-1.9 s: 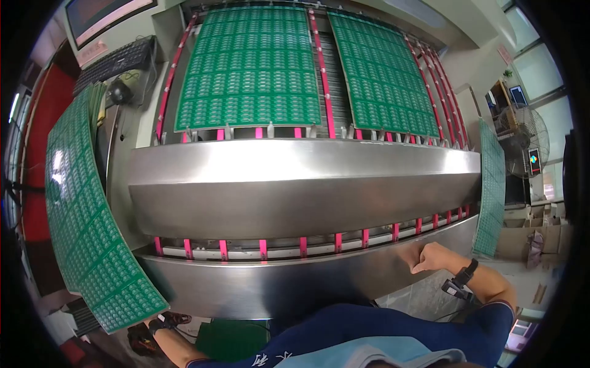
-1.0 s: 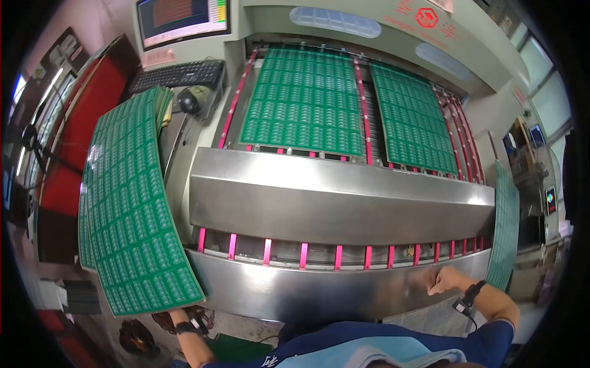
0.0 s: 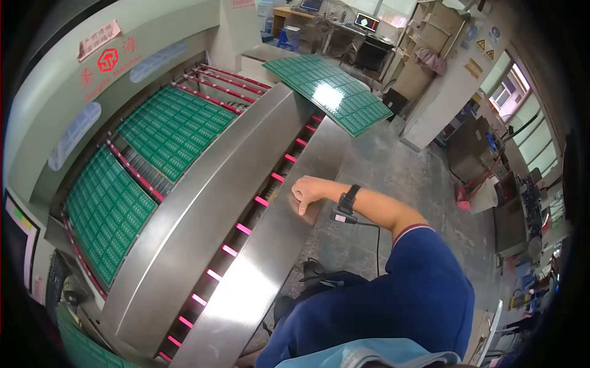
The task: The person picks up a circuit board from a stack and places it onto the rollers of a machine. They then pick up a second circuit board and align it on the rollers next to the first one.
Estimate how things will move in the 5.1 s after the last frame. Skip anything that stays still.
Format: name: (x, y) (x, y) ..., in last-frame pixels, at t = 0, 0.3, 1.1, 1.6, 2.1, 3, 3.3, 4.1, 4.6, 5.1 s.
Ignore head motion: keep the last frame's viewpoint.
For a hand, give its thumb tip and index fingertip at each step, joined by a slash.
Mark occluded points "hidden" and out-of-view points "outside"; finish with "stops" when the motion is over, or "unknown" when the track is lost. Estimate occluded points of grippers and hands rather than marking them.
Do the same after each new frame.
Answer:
left hand: (218, 364)/(217, 353) outside/(220, 360) (289, 283)/(268, 290) (288, 265)/(274, 270) (269, 251)/(262, 255) (266, 252)/(260, 253) (266, 253)/(263, 255) (268, 259)/(264, 259) stops
right hand: (304, 212)/(305, 199) (304, 214)/(309, 205) (349, 131)/(349, 121) (312, 105)/(312, 95) (309, 101)/(306, 87) (334, 139)/(330, 134) (324, 143)/(324, 140) stops

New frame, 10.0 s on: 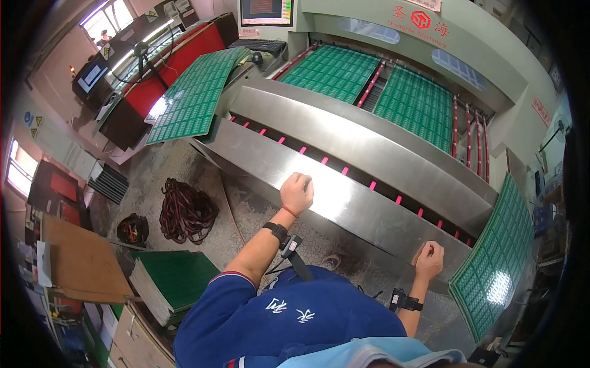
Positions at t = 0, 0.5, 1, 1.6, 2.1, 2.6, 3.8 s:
left hand: (310, 183)/(310, 181) (310, 184)/(310, 181) (310, 185)/(310, 181) (394, 349)/(391, 349) outside/(410, 362) outside/(407, 367) outside
right hand: (429, 244)/(431, 244) (430, 244)/(431, 244) (436, 244)/(440, 242) (499, 150)/(505, 134) (564, 184)/(565, 178) unknown

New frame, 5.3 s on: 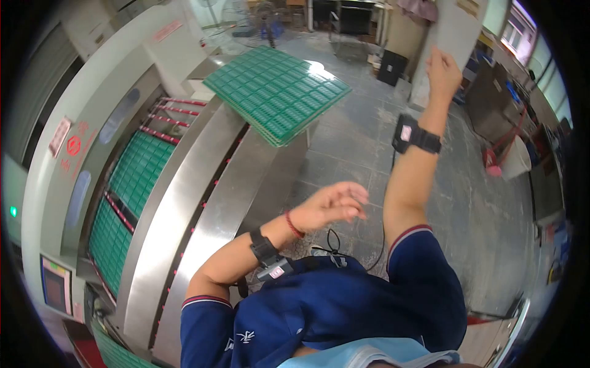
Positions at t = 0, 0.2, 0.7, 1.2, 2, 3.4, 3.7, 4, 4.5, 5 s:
large green circuit board panel: (277, 88) (277, 88) (277, 88) (277, 88) (277, 88) hidden (263, 67) (259, 137) (277, 168) (280, 172)
left hand: (353, 215)/(365, 199) (259, 195)/(263, 181) (198, 259)/(197, 257) (218, 244)/(216, 243) (285, 214)/(282, 214) unknown
right hand: (432, 48)/(431, 51) (419, 89)/(419, 93) (383, 150)/(384, 153) (354, 90)/(360, 88) (348, 87)/(348, 90) unknown

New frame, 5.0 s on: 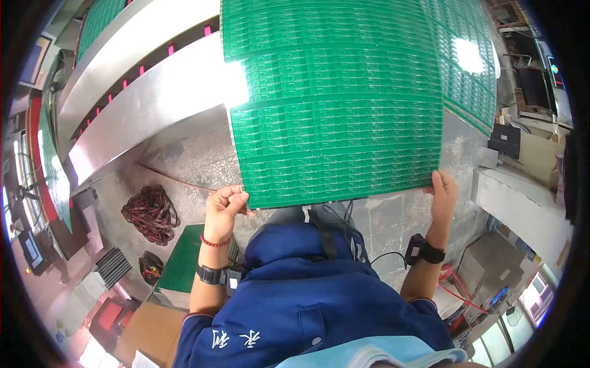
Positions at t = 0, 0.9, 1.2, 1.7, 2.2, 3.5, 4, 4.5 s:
large green circuit board panel: (334, 92) (341, 94) (339, 80) (327, 66) (320, 66) (312, 77) (315, 75) (315, 72)
left hand: (246, 195)/(249, 192) (240, 196)/(244, 192) (242, 199)/(244, 196) (247, 207)/(246, 209) (250, 213)/(247, 214) (257, 227)/(256, 229) stops
right hand: (435, 172)/(429, 169) (432, 173)/(428, 180) (427, 178)/(423, 186) (416, 185)/(413, 192) (414, 188)/(413, 197) (399, 202)/(396, 207) stops

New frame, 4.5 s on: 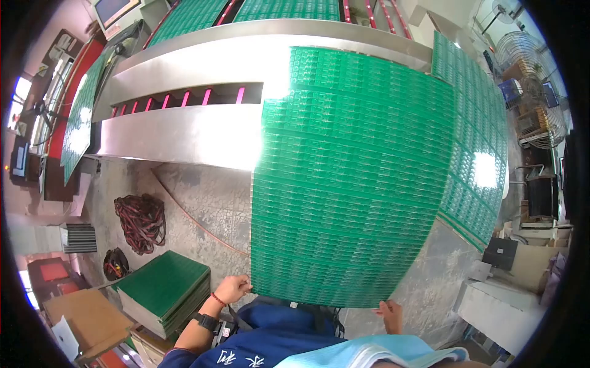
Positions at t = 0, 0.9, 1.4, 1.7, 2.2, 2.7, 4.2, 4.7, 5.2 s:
large green circuit board panel: (352, 175) (348, 179) (345, 180) (342, 202) (342, 211) (341, 211) (365, 213) (373, 255) (432, 303)
left hand: (250, 286)/(247, 287) (250, 287)/(246, 288) (246, 284)/(241, 283) (242, 275)/(240, 277) (235, 275)/(237, 275) (234, 271)/(237, 271) (234, 268)/(241, 266) (218, 291)/(228, 290) (230, 315)/(257, 315)
right hand: (382, 302)/(379, 306) (383, 305)/(379, 307) (381, 303)/(379, 311) (389, 297)/(384, 302) (393, 303)/(389, 303) (401, 305)/(396, 303) (376, 320)/(410, 308) (361, 328)/(370, 317) (440, 362)/(452, 360)

